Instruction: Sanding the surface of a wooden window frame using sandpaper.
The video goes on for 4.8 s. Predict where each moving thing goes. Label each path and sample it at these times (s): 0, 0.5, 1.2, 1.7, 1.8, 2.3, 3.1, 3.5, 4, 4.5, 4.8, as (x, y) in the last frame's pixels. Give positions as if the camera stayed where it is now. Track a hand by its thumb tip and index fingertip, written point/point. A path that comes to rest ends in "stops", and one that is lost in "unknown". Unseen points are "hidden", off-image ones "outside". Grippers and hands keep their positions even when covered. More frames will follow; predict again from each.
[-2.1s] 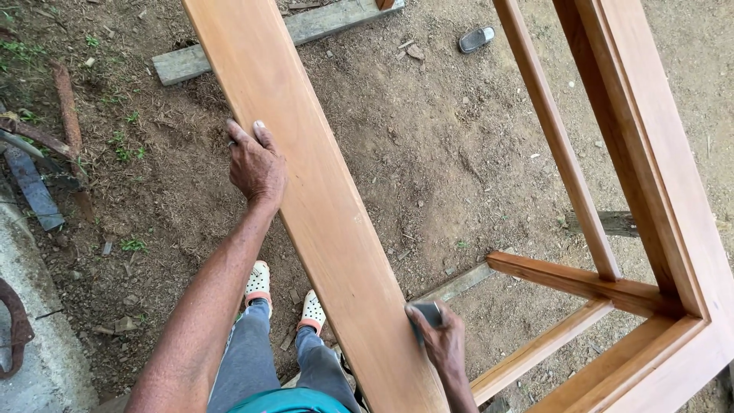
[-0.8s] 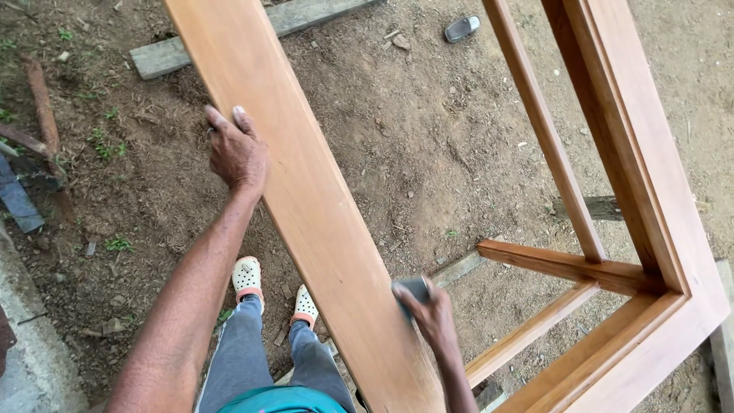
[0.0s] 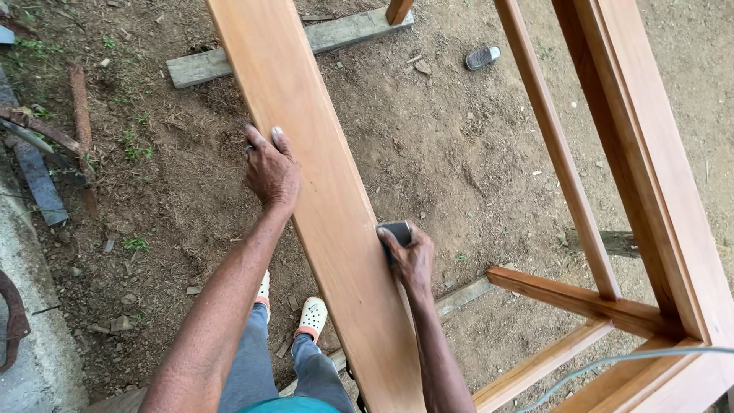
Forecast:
folded gray sandpaper: (395, 235) (376, 179) (460, 401) (410, 290) (404, 272) (369, 179) (424, 329) (386, 248) (351, 156) (335, 103) (377, 204)
left hand: (275, 131)/(246, 125) (276, 129)/(248, 124) (262, 132)/(238, 129) (269, 136)/(240, 131) (269, 136)/(241, 131) (273, 133)/(250, 130) (248, 94)/(243, 105) (223, 49)/(219, 64) (224, 48)/(225, 64) (238, 57)/(231, 71) (235, 57)/(227, 69)
right hand: (382, 233)/(387, 229) (365, 184)/(371, 183) (446, 397)/(448, 394) (397, 285)/(403, 282) (390, 270)/(396, 267) (356, 179)/(364, 178) (408, 321)/(412, 318) (373, 243)/(381, 242) (338, 152)/(349, 153) (325, 104)/(331, 102) (367, 201)/(374, 201)

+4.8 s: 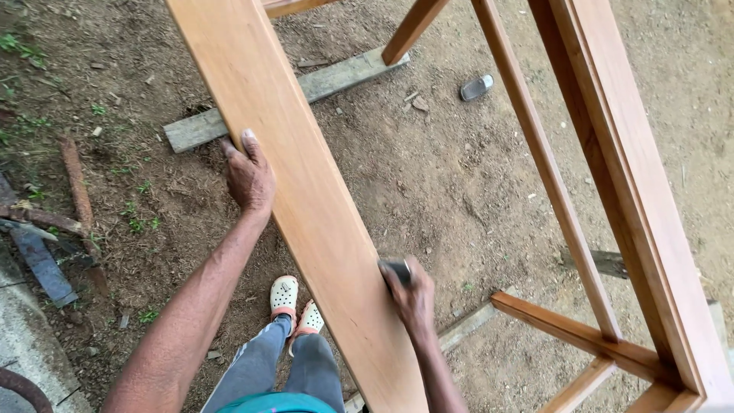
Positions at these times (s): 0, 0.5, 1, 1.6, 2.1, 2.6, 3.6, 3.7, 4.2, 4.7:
folded gray sandpaper: (396, 271) (405, 305) (362, 210) (400, 282) (407, 303) (361, 196) (435, 366) (424, 343) (374, 226) (341, 143)
left hand: (247, 135)/(237, 142) (244, 137)/(229, 143) (247, 137)/(235, 145) (249, 133)/(237, 140) (244, 130)/(236, 139) (244, 125)/(236, 136) (232, 118)/(225, 130) (232, 121)/(221, 130) (242, 123)/(236, 135) (246, 120)/(234, 129)
right hand: (386, 270)/(392, 266) (395, 303)/(401, 295) (353, 209)/(361, 200) (390, 280)/(397, 273) (396, 301)/(405, 293) (348, 198)/(358, 189) (421, 360)/(426, 356) (412, 340)/(421, 340) (363, 227)/(373, 221) (330, 146)/(346, 143)

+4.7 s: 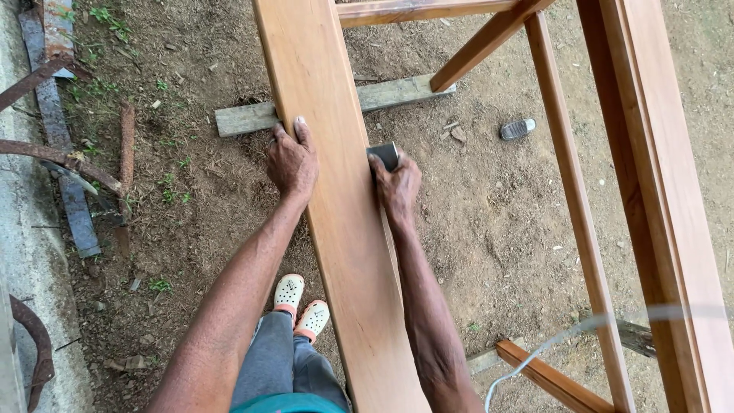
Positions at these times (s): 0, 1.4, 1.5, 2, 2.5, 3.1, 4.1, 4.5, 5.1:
folded gray sandpaper: (383, 157) (403, 246) (399, 224) (385, 169) (432, 355) (399, 228) (429, 354) (439, 395) (404, 260)
right hand: (373, 158)/(387, 157) (394, 247)/(403, 238) (389, 225)/(400, 216) (376, 174)/(383, 177) (420, 351)/(426, 342) (389, 227)/(392, 225) (419, 355)/(423, 349) (429, 395)/(431, 389) (394, 260)/(398, 259)

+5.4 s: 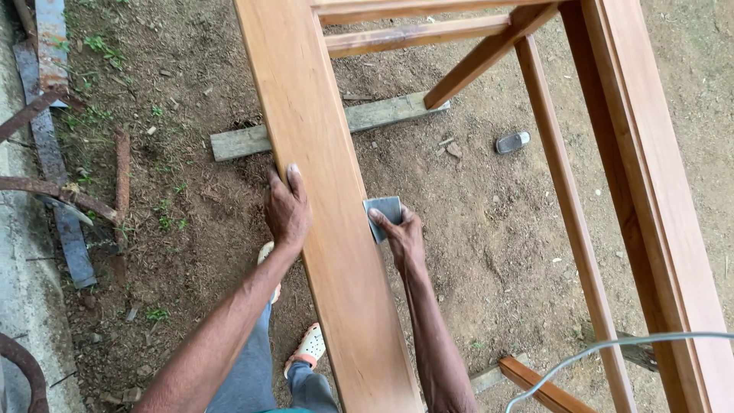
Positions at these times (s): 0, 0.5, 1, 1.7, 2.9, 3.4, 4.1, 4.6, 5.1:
folded gray sandpaper: (383, 215) (364, 135) (409, 295) (382, 202) (411, 279) (388, 233) (355, 103) (351, 86) (351, 87)
left hand: (292, 170)/(282, 170) (301, 178)/(281, 168) (287, 99)/(256, 95) (277, 36)/(243, 41) (276, 38)/(239, 41) (274, 36)/(238, 39) (280, 36)/(248, 40) stops
right hand: (372, 214)/(379, 214) (351, 135)/(361, 137) (398, 290)/(405, 283) (370, 199)/(384, 195) (400, 274)/(407, 269) (378, 231)/(395, 225) (345, 101)/(356, 99) (342, 83)/(354, 81) (343, 85)/(352, 85)

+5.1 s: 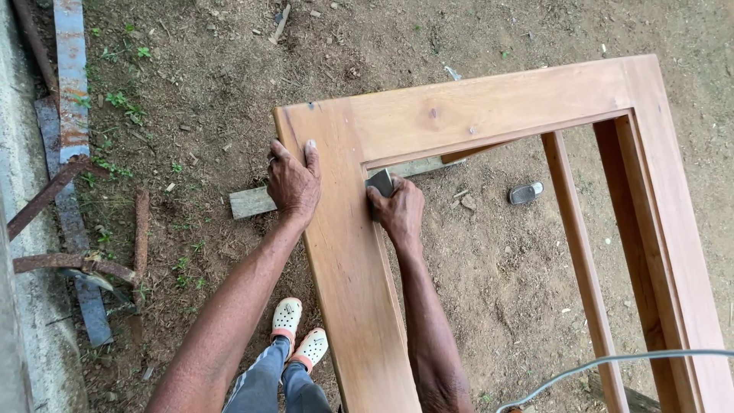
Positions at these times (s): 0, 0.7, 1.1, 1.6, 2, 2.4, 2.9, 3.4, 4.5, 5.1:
folded gray sandpaper: (380, 185) (379, 181) (376, 178) (382, 202) (419, 363) (391, 245) (379, 177) (413, 332) (409, 316) (399, 260)
right hand: (372, 184)/(381, 181) (371, 183)/(382, 180) (371, 181)/(377, 180) (373, 206)/(382, 197) (407, 354)/(417, 344) (381, 245)/(397, 233) (367, 183)/(377, 184) (401, 328)/(417, 316) (399, 316)/(405, 305) (387, 259)/(401, 249)

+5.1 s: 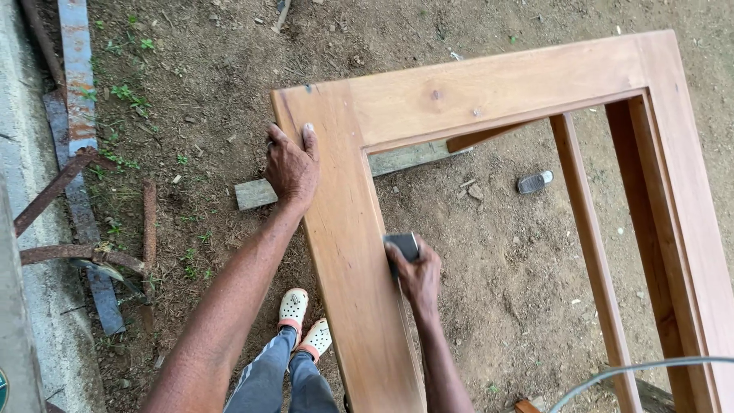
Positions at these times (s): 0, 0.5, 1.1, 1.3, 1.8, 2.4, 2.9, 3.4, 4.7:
folded gray sandpaper: (401, 248) (382, 167) (418, 317) (400, 262) (403, 269) (391, 207) (387, 202) (516, 324) (484, 333)
left hand: (307, 126)/(274, 129) (309, 129)/(277, 130) (305, 117)/(272, 119) (304, 119)/(273, 122) (304, 118)/(276, 124) (308, 121)/(277, 124) (308, 120)/(276, 121) (307, 119)/(267, 109) (517, 294)/(514, 294)
right hand: (390, 246)/(403, 237) (368, 167)/(381, 170) (403, 310)/(411, 299) (391, 260)/(403, 251) (393, 267)/(405, 253) (382, 207)/(396, 201) (380, 202)/(391, 198) (520, 324)/(517, 322) (491, 327)/(492, 329)

